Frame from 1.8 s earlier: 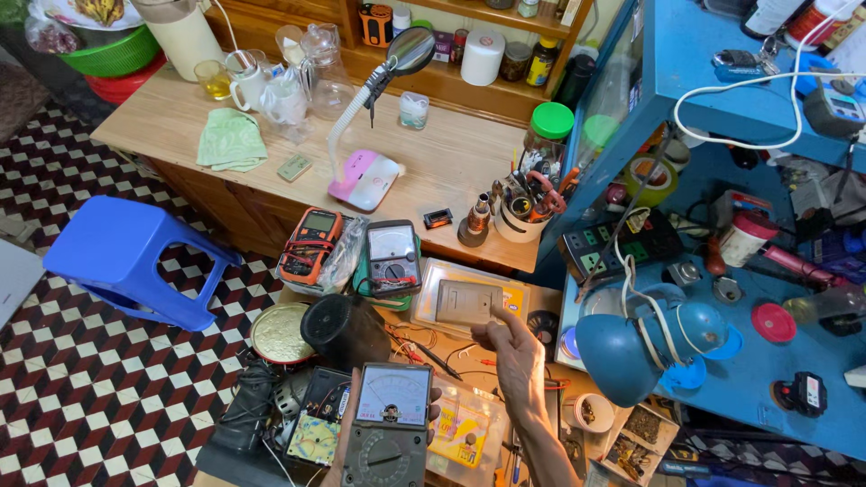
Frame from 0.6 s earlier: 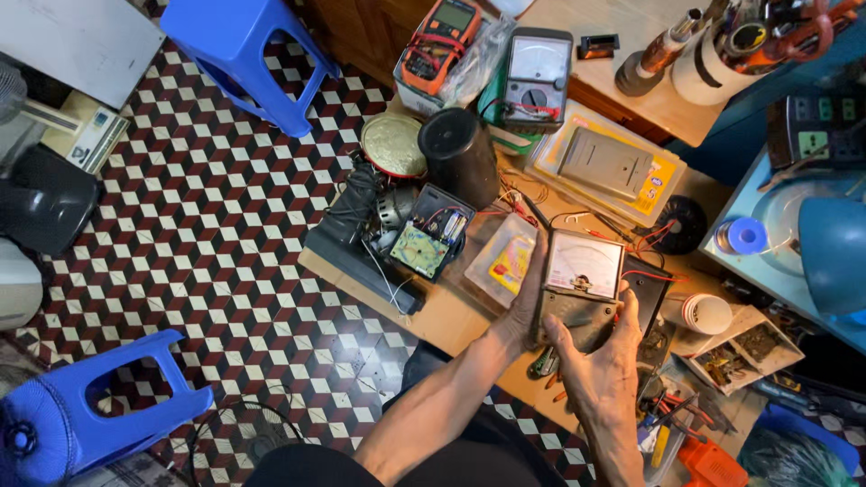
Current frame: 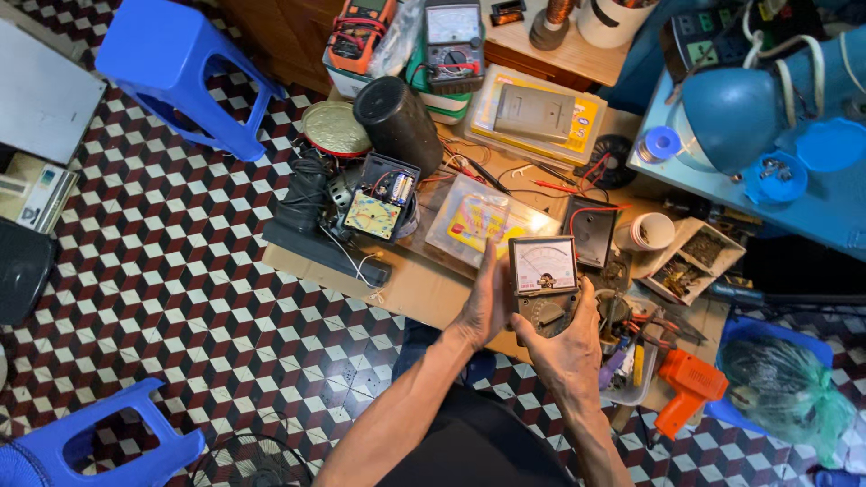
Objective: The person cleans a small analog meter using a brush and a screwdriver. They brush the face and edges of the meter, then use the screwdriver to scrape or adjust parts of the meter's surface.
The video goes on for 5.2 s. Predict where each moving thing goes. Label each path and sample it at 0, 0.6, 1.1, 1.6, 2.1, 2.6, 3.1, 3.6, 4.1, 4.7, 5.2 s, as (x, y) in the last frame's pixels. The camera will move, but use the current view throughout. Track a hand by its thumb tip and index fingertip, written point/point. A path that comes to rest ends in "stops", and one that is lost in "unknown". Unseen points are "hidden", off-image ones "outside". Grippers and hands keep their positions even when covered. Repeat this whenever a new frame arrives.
small grey analog meter: (547, 287) (552, 329) (520, 343) (488, 310) (509, 261) (477, 277) (468, 290) (480, 284) (487, 257) (499, 197) (512, 148)
screwdriver with black and orange handle: hidden (568, 323) (568, 323) (568, 323) (568, 323) (568, 323) (568, 323) (568, 323) (544, 309) hidden hidden
left hand: (487, 236)/(543, 239) (496, 348)/(535, 264) (472, 353)/(533, 285) (445, 311)/(506, 258) (487, 281)/(468, 252) (480, 283)/(478, 277) (496, 297)/(486, 300) (510, 302)/(453, 262) (497, 292)/(464, 218) (501, 238)/(480, 154) (514, 190)/(491, 102)
right hand: (516, 322)/(587, 280) (529, 375)/(602, 320) (515, 393)/(566, 332) (482, 357)/(525, 295) (478, 295)/(547, 260) (454, 322)/(509, 284) (468, 348)/(504, 303) (483, 360)/(515, 309) (530, 332)/(559, 289) (523, 275)/(552, 241) (597, 52)/(644, 36)

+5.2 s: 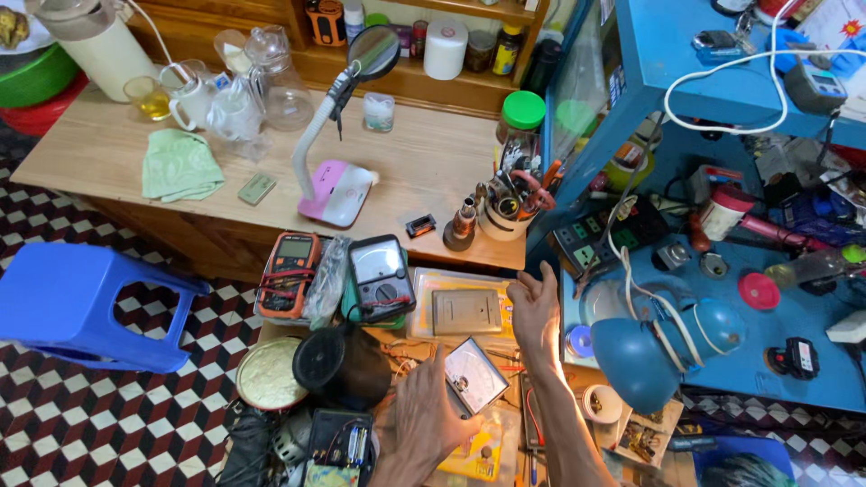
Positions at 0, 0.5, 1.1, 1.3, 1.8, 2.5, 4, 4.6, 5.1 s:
small grey analog meter: (465, 381) (464, 350) (461, 345) (457, 344) (442, 324) (499, 417) (526, 419) stops
screwdriver with black and orange handle: hidden hidden hidden hidden hidden (550, 476) (561, 459) stops
left hand: (479, 422)/(435, 343) (479, 385)/(435, 311) (478, 380)/(431, 311) (474, 378)/(425, 311) (456, 360)/(411, 291) (502, 463)/(481, 376) (534, 466)/(504, 381) (524, 461)/(499, 377) (526, 468)/(511, 393)
right hand: (514, 283)/(546, 258) (527, 199)/(541, 186) (526, 200)/(530, 193) (522, 211)/(544, 198) (505, 262)/(530, 248) (552, 478)/(564, 463) (583, 454)/(585, 435) (578, 451)/(578, 433) (578, 451)/(578, 433)

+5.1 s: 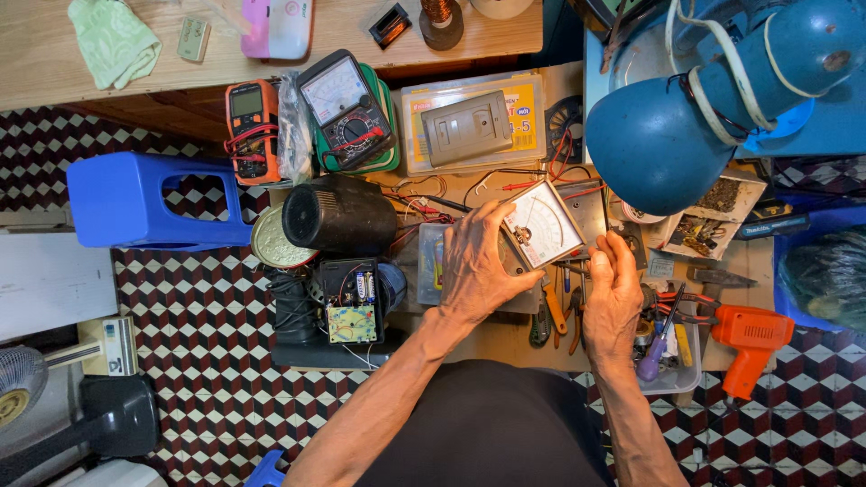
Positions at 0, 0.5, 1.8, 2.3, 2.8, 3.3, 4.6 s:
small grey analog meter: (530, 230) (528, 236) (523, 241) (524, 242) (528, 243) (526, 248) (527, 253)
left hand: (538, 279)/(509, 204) (535, 284)/(510, 210) (533, 290)/(500, 208) (536, 293)/(495, 202) (537, 292)/(498, 199) (534, 297)/(499, 204) (531, 299)/(505, 214)
right hand: (602, 254)/(608, 232) (597, 255)/(603, 234) (598, 263)/(603, 242) (597, 264)/(603, 244) (595, 262)/(601, 243) (593, 264)/(599, 247) (589, 271)/(594, 252)

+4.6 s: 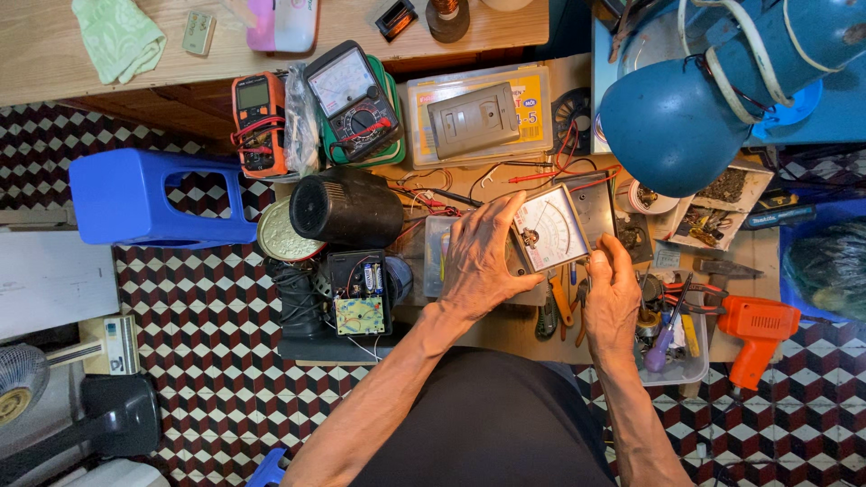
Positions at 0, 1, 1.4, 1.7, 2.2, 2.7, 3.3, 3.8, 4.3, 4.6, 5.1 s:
small grey analog meter: (539, 234) (536, 232) (528, 227) (526, 229) (530, 235) (528, 231) (527, 231) (492, 221) (506, 242) (488, 228) (510, 240)
left hand: (542, 282)/(517, 195) (543, 283)/(511, 193) (542, 274)/(497, 188) (539, 277)/(497, 190) (538, 282)/(506, 195) (538, 278)/(501, 192) (536, 278)/(501, 193) (509, 262)/(462, 187) (520, 281)/(479, 205) (504, 269)/(460, 196) (520, 284)/(489, 209)

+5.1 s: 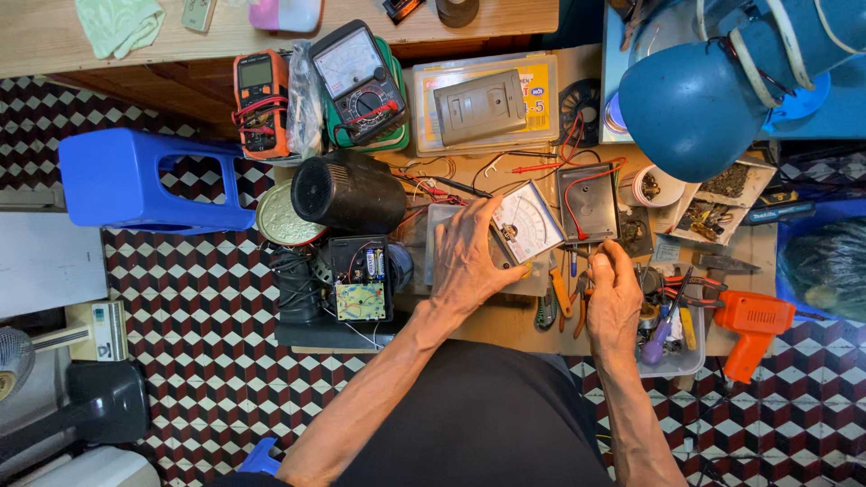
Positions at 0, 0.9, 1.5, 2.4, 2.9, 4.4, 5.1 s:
small grey analog meter: (517, 229) (461, 231) (472, 234) (470, 231) (468, 233) (463, 239) (463, 239)
screwdriver with black and orange handle: (590, 252) (592, 272) (589, 269) (575, 285) stops
black cylindrical housing with vented end: (348, 192) (348, 192) (348, 192) (348, 192) (348, 192) (209, 221) (321, 174)
left hand: (525, 273)/(497, 197) (495, 249)/(432, 197) (503, 244)/(445, 197) (501, 243)/(440, 198) (490, 256)/(436, 207) (189, 229)/(119, 248) (332, 200)/(239, 152)
right hand: (601, 256)/(604, 242) (587, 281)/(593, 269) (586, 281)/(592, 272) (614, 279)/(620, 266) (594, 300)/(600, 290) (374, 185)/(387, 174) (463, 201)/(470, 205)

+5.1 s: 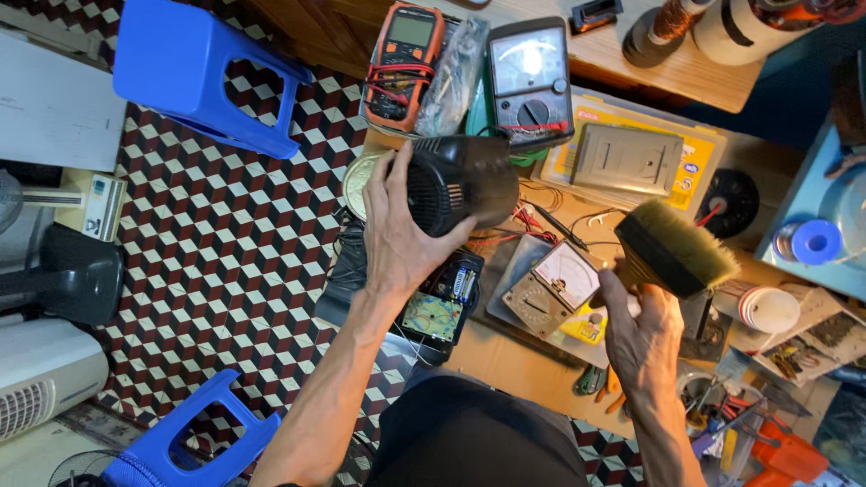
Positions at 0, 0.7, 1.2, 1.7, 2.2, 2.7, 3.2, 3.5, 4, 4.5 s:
small grey analog meter: (553, 289) (553, 289) (553, 289) (561, 292) (592, 298) (683, 317) (684, 317) (683, 316) (678, 324) (674, 328)
black cylindrical housing with vented end: (453, 184) (470, 201) (470, 196) (461, 200) stops
wide paintbrush with yellow handle: (663, 268) (654, 364) (678, 416) (709, 443) (699, 432) (730, 423) (724, 406) (727, 418) (775, 399) (793, 399)
left hand: (467, 225)/(400, 144) (476, 235)/(418, 151) (493, 217)/(442, 148) (583, 349)/(546, 262) (592, 343)/(585, 261) (647, 366)/(695, 296) (645, 365)/(699, 299) (652, 361)/(699, 295) (647, 370)/(693, 300) (645, 374)/(687, 300)
right hand: (605, 280)/(605, 284) (663, 413)/(686, 366) (710, 447)/(683, 406) (715, 434)/(710, 435) (709, 432)/(707, 417) (725, 433)/(740, 418) (724, 424)/(734, 414) (728, 423)/(734, 415) (796, 396)/(788, 390) (810, 397)/(797, 393)

